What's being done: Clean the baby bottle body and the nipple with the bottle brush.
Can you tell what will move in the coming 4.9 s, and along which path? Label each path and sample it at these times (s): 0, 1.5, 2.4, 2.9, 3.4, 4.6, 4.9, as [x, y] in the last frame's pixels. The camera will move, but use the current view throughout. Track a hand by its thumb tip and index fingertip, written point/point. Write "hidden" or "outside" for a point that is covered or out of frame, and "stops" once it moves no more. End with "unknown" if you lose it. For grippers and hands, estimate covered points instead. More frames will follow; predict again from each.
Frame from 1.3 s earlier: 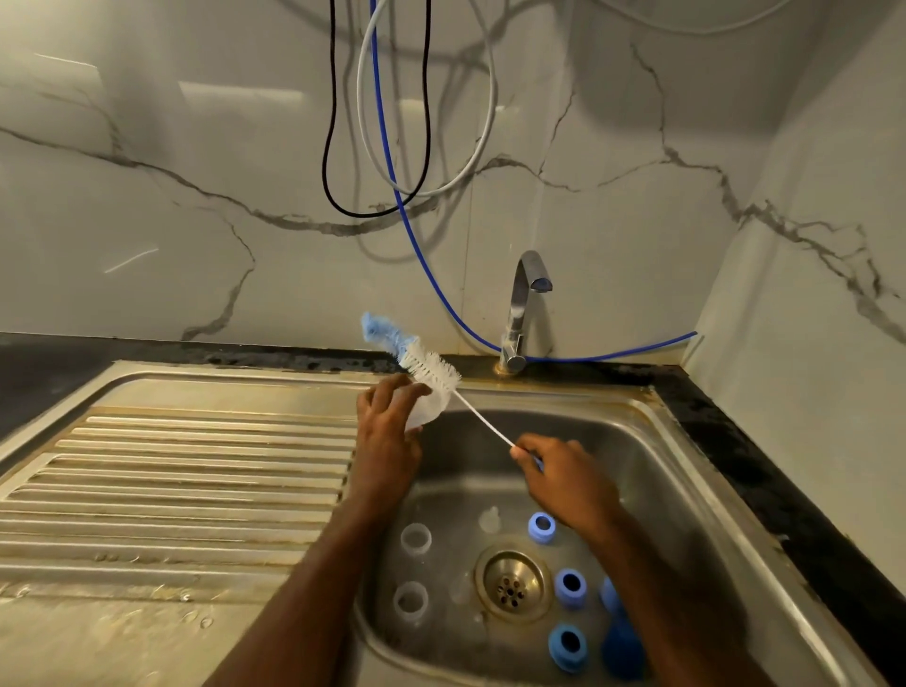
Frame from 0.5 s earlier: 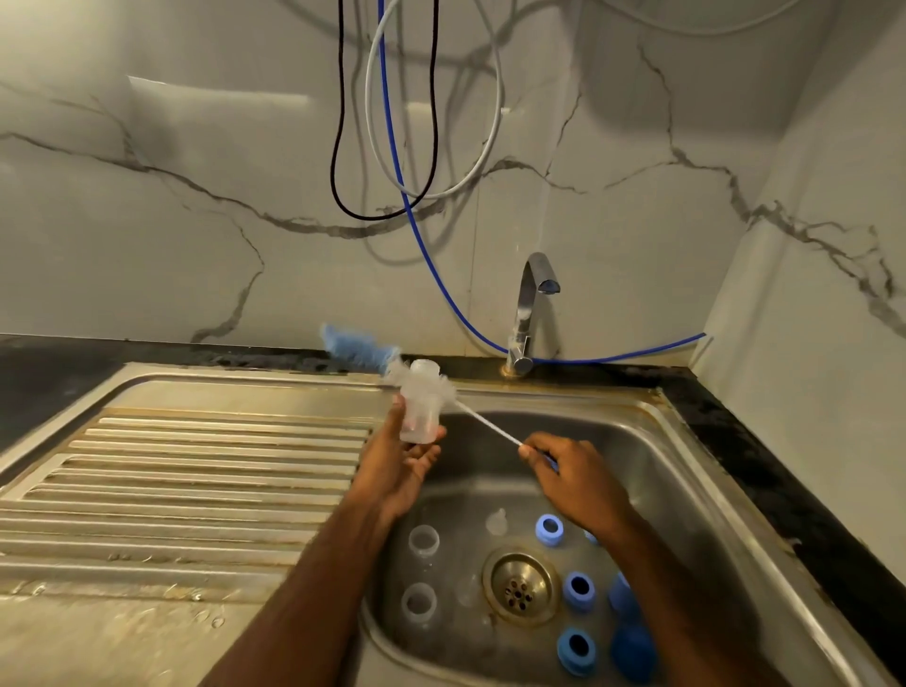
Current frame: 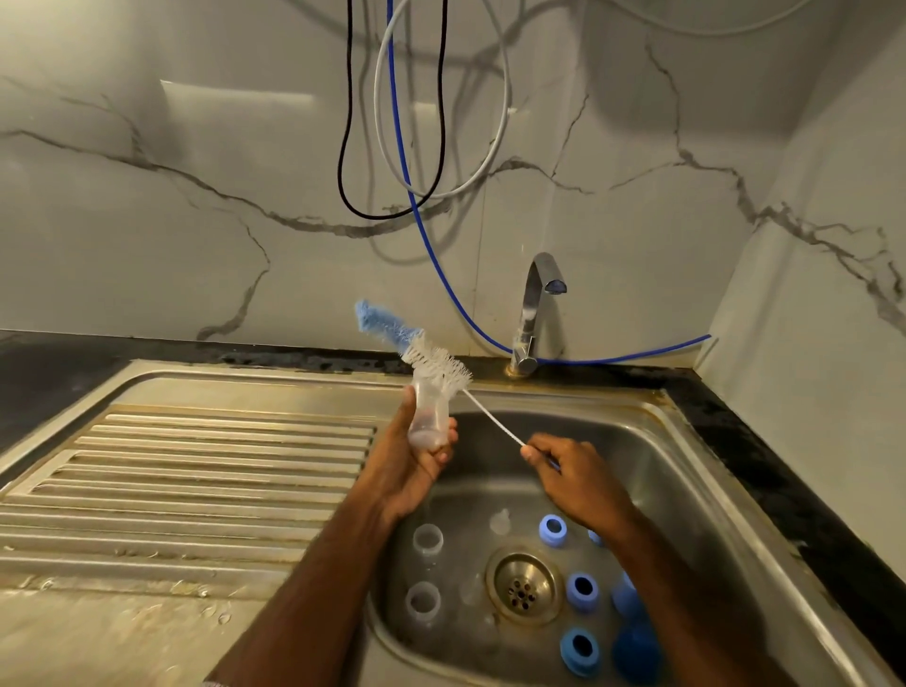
blue and white bottle brush: [439, 365] [435, 367] [426, 393] [433, 368] [421, 391] [428, 404] [434, 375]
clear baby bottle body: [430, 411] [429, 418] [404, 402] [428, 403] [412, 406] [416, 428] [423, 422]
left hand: [411, 390]/[444, 408] [406, 390]/[449, 402] [388, 392]/[411, 387] [402, 398]/[430, 395] [390, 396]/[414, 392] [398, 397]/[422, 392] [397, 398]/[429, 398]
right hand: [524, 448]/[534, 469] [517, 455]/[532, 481] [525, 448]/[525, 462] [519, 449]/[520, 466] [518, 453]/[523, 470] [526, 470]/[541, 495] [519, 462]/[531, 487]

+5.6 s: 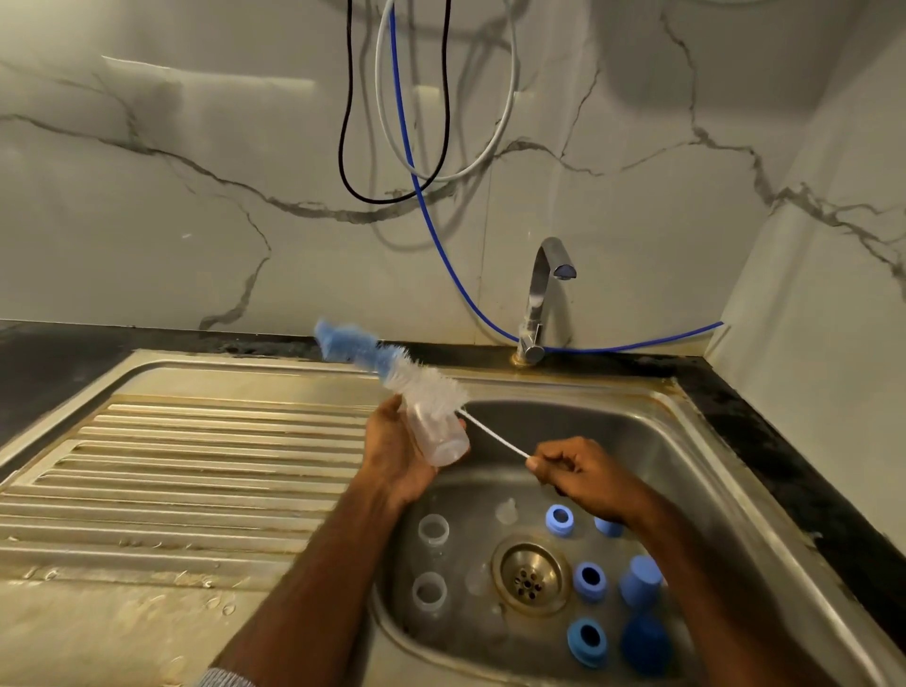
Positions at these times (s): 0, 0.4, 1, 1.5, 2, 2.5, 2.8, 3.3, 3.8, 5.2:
blue and white bottle brush: [429, 388] [483, 342] [469, 381] [474, 377] [476, 374] [497, 345] [475, 341] [452, 354] [436, 373] [440, 377]
clear baby bottle body: [435, 426] [451, 437] [456, 479] [452, 478] stops
clear bottle nipple: [507, 511] [507, 511] [507, 511] [507, 511] [504, 473] [500, 428] [448, 404] [458, 390] [439, 403] [446, 409]
left hand: [409, 393]/[439, 391] [465, 427]/[447, 401] [457, 488]/[456, 449] [482, 454]/[475, 427] [504, 512]/[510, 492] [485, 438]/[490, 427] [445, 416]/[444, 394] [461, 401]/[458, 389] [440, 408]/[443, 401] [436, 395]/[447, 403]
right hand: [528, 461]/[542, 485] [569, 432]/[560, 446] [561, 442]/[559, 457] [563, 441]/[561, 456] [562, 438]/[560, 454] [567, 433]/[567, 455] [551, 440]/[544, 457] [535, 450]/[528, 470] [525, 468]/[523, 487] [520, 475]/[524, 495]

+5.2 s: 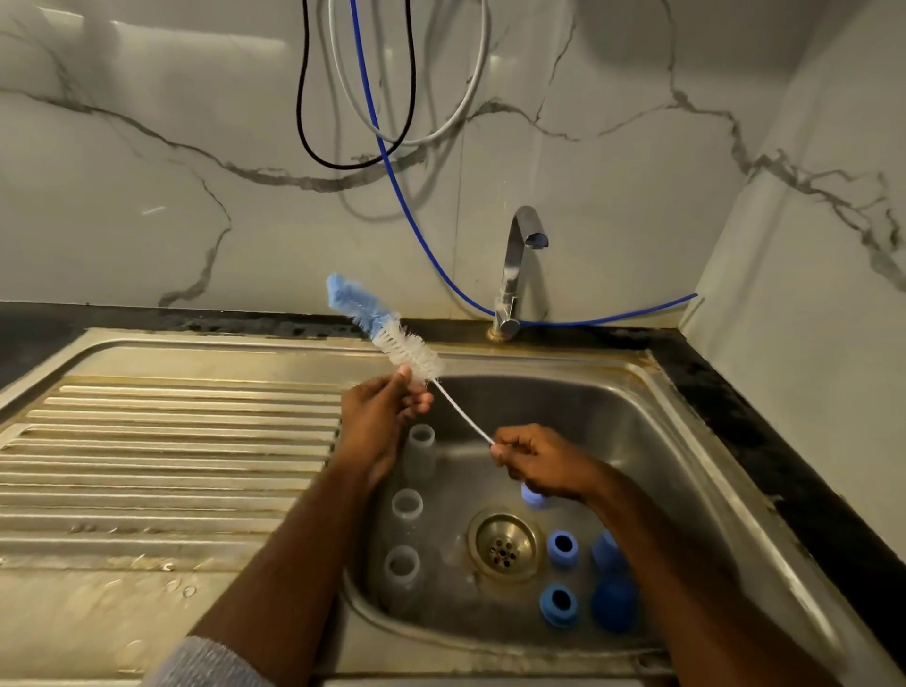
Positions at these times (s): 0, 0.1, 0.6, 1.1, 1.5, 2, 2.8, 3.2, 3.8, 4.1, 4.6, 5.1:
clear bottle nipple: [416, 384] [416, 388] [424, 379] [422, 379] [419, 380] [415, 377] [412, 372] [399, 371] [401, 365] [397, 370] [418, 375] [414, 374]
left hand: [406, 370]/[419, 378] [408, 373]/[421, 380] [416, 370]/[430, 383] [421, 375]/[419, 373] [424, 382]/[413, 366] [407, 368]/[416, 369] [423, 377]/[415, 356] [418, 376]/[409, 361] [402, 370]/[398, 364] [402, 370]/[395, 366] [427, 382]/[426, 375] [424, 382]/[412, 367]
right hand: [493, 448]/[497, 468] [500, 448]/[504, 467] [506, 447]/[512, 464] [493, 454]/[503, 478] [492, 449]/[500, 474] [491, 444]/[505, 466] [489, 439]/[494, 469] [497, 427]/[508, 456] [492, 430]/[506, 458] [493, 429]/[511, 455] [493, 432]/[509, 456] [503, 424]/[518, 450]

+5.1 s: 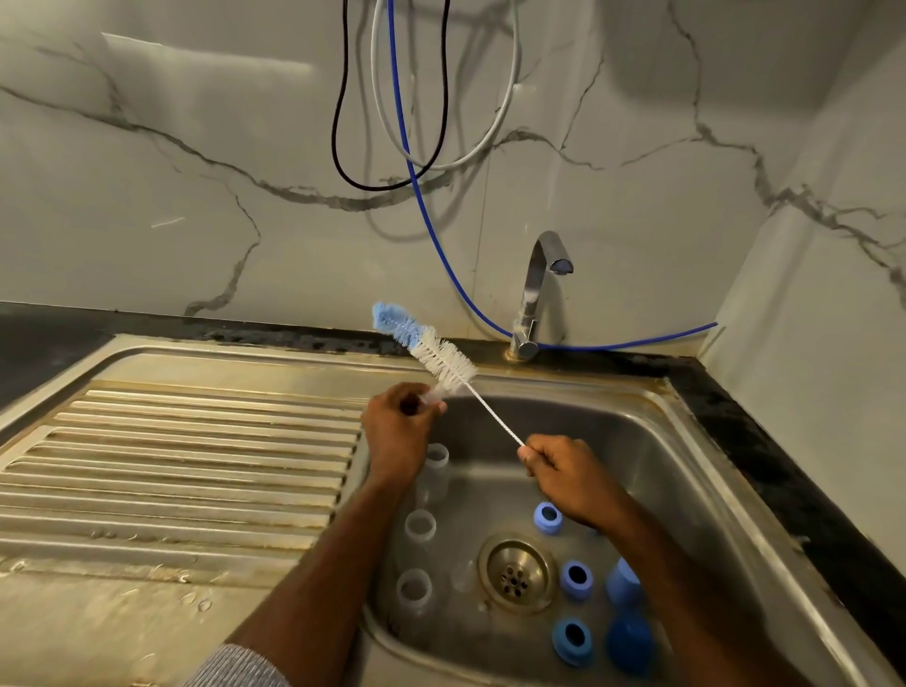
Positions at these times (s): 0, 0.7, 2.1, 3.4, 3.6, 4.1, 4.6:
blue and white bottle brush: [444, 360] [432, 366] [443, 346] [440, 363] [436, 374] [435, 383] [438, 374]
left hand: [442, 402]/[431, 386] [432, 396]/[429, 391] [433, 398]/[438, 386] [445, 401]/[457, 415] [417, 394]/[431, 397] [433, 406]/[433, 409] [443, 407]/[445, 409]

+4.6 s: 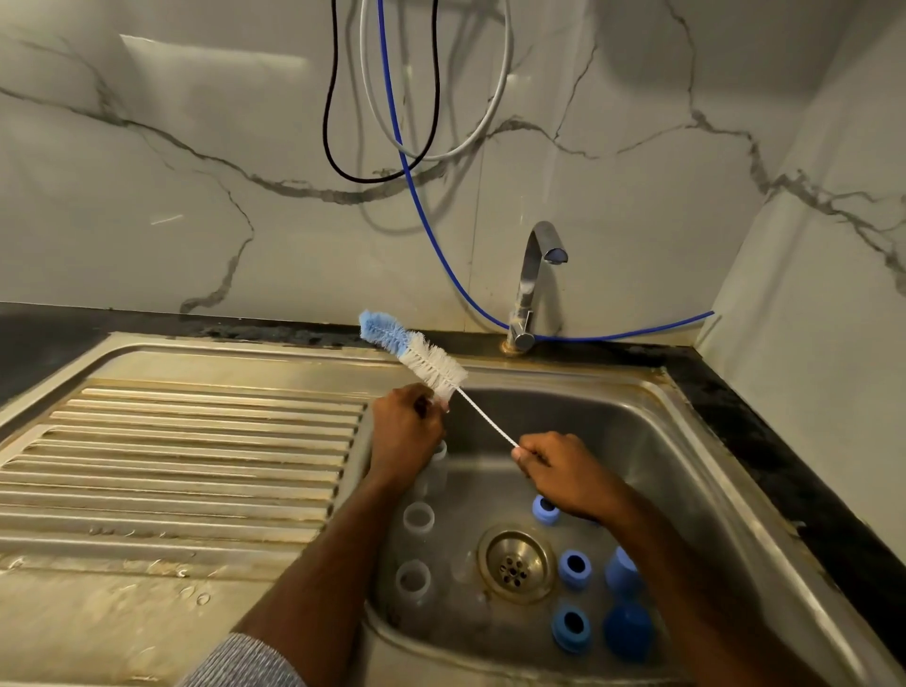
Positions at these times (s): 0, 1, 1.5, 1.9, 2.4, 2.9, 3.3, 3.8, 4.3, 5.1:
blue and white bottle brush: [435, 367] [445, 372] [443, 376] [489, 332] [514, 361] [511, 361] [512, 361] [512, 358] [482, 338] [429, 358]
clear bottle nipple: [437, 402] [425, 391] [423, 394] [449, 415] [503, 458] hidden hidden hidden [495, 494] [495, 494]
blue bottle collar ring: [545, 510] [545, 510] [545, 510] [545, 510] [545, 510] [545, 510] [545, 510] [551, 478] [439, 394] [439, 384]
left hand: [440, 399]/[441, 402] [422, 390]/[429, 392] [422, 392]/[429, 393] [450, 409]/[444, 407] [501, 459]/[502, 447] [495, 477]/[503, 465] [518, 502]/[530, 463] [547, 491]/[551, 465] [425, 385]/[447, 393] [418, 372]/[450, 379]
right hand: [515, 448]/[532, 475] [529, 454]/[545, 481] [529, 457]/[548, 484] [555, 425]/[564, 453] [581, 437]/[588, 464] [572, 434]/[581, 463] [573, 434]/[581, 463] [571, 432]/[577, 460] [548, 423]/[549, 452] [518, 441]/[529, 464]

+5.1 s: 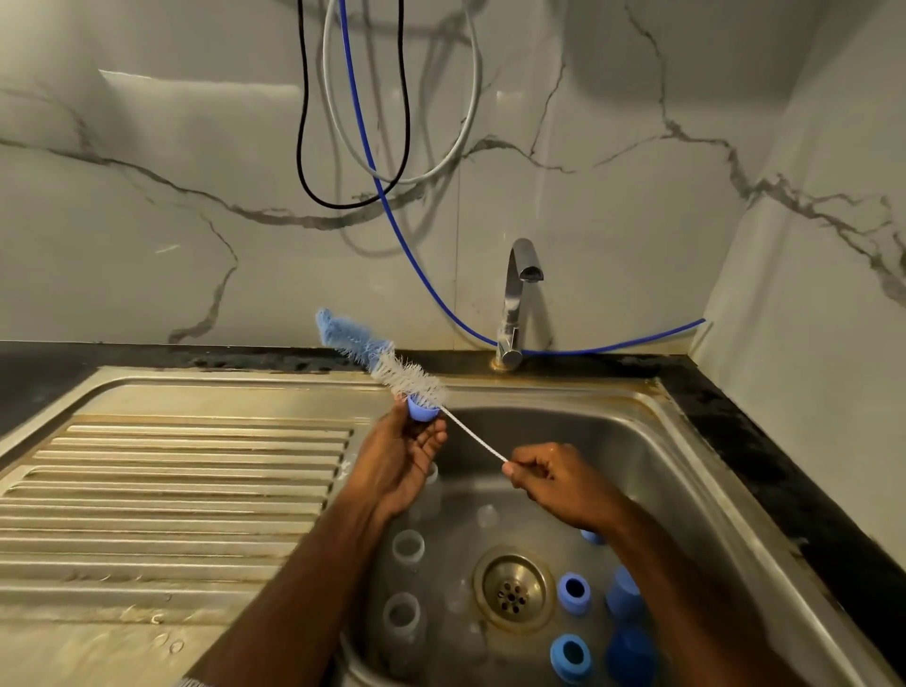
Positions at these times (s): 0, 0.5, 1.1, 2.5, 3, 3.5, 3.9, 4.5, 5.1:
blue and white bottle brush: [411, 381] [401, 377] [427, 369] [416, 377] [423, 371] [428, 378] [429, 370] [412, 374] [419, 380]
left hand: [401, 396]/[435, 401] [410, 405]/[414, 393] [430, 414]/[434, 401] [419, 405]/[424, 390] [424, 407]/[435, 397] [421, 405]/[434, 402] [422, 406]/[436, 400] [418, 403]/[437, 401] [404, 398]/[419, 394]
right hand: [505, 463]/[516, 487] [495, 464]/[506, 490] [510, 454]/[521, 481] [508, 455]/[522, 482] [509, 452]/[522, 480] [514, 455]/[533, 484] [514, 453]/[526, 480] [498, 462]/[521, 491] [510, 465]/[534, 497]

